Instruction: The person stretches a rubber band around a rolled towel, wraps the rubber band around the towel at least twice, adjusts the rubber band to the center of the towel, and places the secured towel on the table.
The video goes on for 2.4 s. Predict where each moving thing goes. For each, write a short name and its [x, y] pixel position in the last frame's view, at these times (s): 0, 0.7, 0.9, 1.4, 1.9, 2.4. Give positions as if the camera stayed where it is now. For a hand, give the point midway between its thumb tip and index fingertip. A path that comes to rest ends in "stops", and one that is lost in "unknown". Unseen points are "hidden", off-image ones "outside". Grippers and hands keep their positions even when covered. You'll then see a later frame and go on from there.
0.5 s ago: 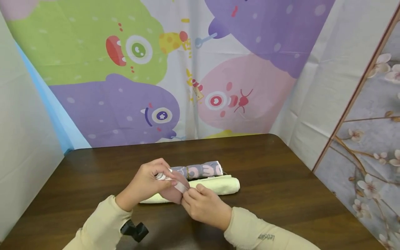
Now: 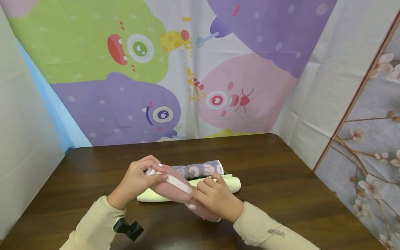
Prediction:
rolled pink towel with white stripe: [184, 194] [184, 197] [185, 195] [181, 183] [189, 197] hidden
tan rubber band: [190, 197] [191, 198] [192, 198] [188, 184] [195, 198] hidden
left hand: [167, 172] [175, 178] [172, 176] [153, 167] [159, 197] unknown
right hand: [190, 190] [189, 198] [191, 197] [207, 183] [219, 191] unknown

